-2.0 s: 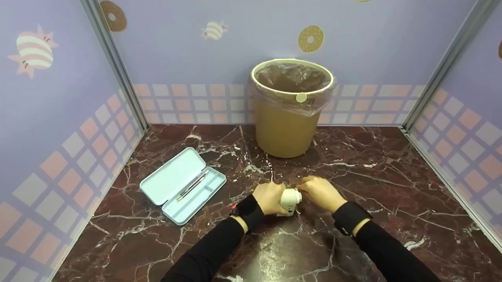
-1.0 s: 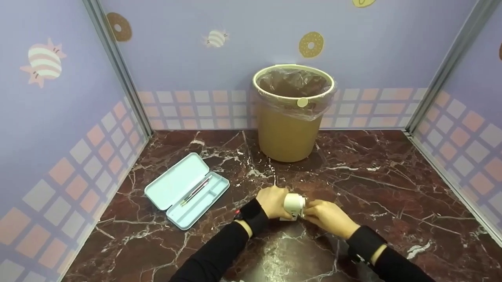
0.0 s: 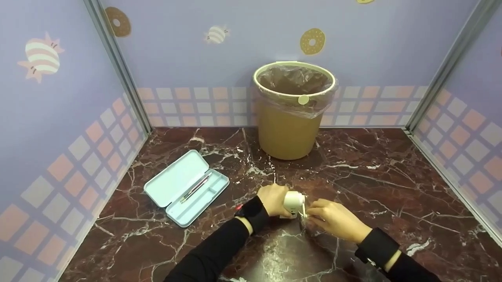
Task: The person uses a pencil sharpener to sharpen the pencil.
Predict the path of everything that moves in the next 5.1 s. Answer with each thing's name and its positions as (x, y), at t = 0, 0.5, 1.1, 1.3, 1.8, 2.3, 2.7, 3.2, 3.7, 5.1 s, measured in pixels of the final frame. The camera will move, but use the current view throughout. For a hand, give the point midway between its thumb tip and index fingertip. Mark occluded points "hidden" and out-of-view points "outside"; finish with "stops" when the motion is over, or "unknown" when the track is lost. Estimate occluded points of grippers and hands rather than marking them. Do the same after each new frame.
right hand: (304, 214) (307, 196) (304, 184) (302, 182) (302, 189) (303, 203) (302, 213) (304, 215) (306, 210) (303, 182)

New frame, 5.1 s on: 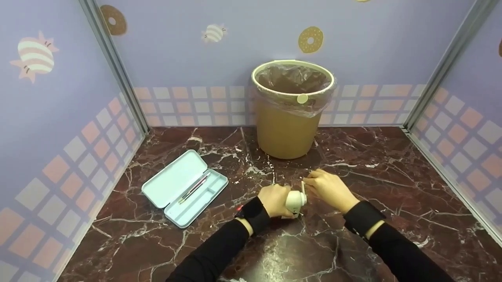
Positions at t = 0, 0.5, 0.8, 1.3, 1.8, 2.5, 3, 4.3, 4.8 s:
right hand: (303, 182) (302, 192) (303, 203) (303, 213) (307, 213) (309, 197) (305, 182) (304, 205) (305, 215)

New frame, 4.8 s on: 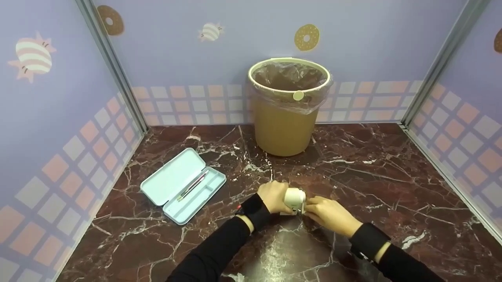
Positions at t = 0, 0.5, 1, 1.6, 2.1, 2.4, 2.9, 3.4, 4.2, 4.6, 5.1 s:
right hand: (302, 211) (305, 209) (307, 197) (303, 179) (301, 182) (305, 196) (304, 210) (305, 211) (309, 192) (307, 185) (303, 181)

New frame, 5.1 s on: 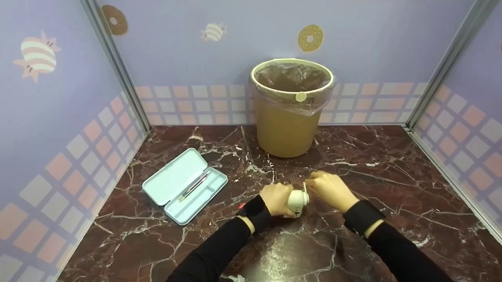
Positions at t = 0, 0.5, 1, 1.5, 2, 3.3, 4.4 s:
right hand: (305, 183) (303, 185) (306, 202) (306, 213) (310, 207) (304, 185) (309, 214)

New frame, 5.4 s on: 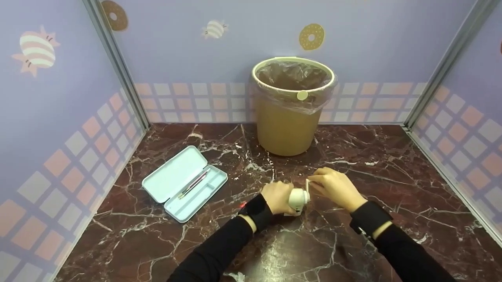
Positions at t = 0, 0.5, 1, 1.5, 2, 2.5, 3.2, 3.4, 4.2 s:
white hand-crank pencil sharpener: (297, 201) (297, 200) (298, 200) (297, 200) (298, 199) (306, 196) stops
left hand: (289, 201) (289, 201) (289, 201) (288, 201) (290, 200) (299, 197) (306, 195) (307, 195) (289, 188)
right hand: (306, 180) (305, 191) (307, 205) (306, 208) (307, 200) (307, 192) (311, 192) stops

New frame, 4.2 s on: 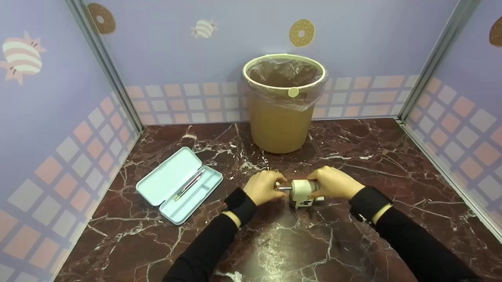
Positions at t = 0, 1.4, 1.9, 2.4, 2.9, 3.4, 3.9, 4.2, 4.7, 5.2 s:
teal pencil: (285, 188) (287, 189) (287, 189) (286, 188) (284, 189) (280, 189) (267, 185) (271, 182) (281, 165) (284, 155)
left hand: (283, 185) (282, 186) (280, 186) (277, 187) (274, 188) (267, 187) (255, 186) (262, 182) (275, 171) (279, 162)
right hand: (307, 189) (306, 190) (307, 189) (307, 189) (307, 190) (309, 190) (308, 190) (307, 189) (306, 188) (298, 172)

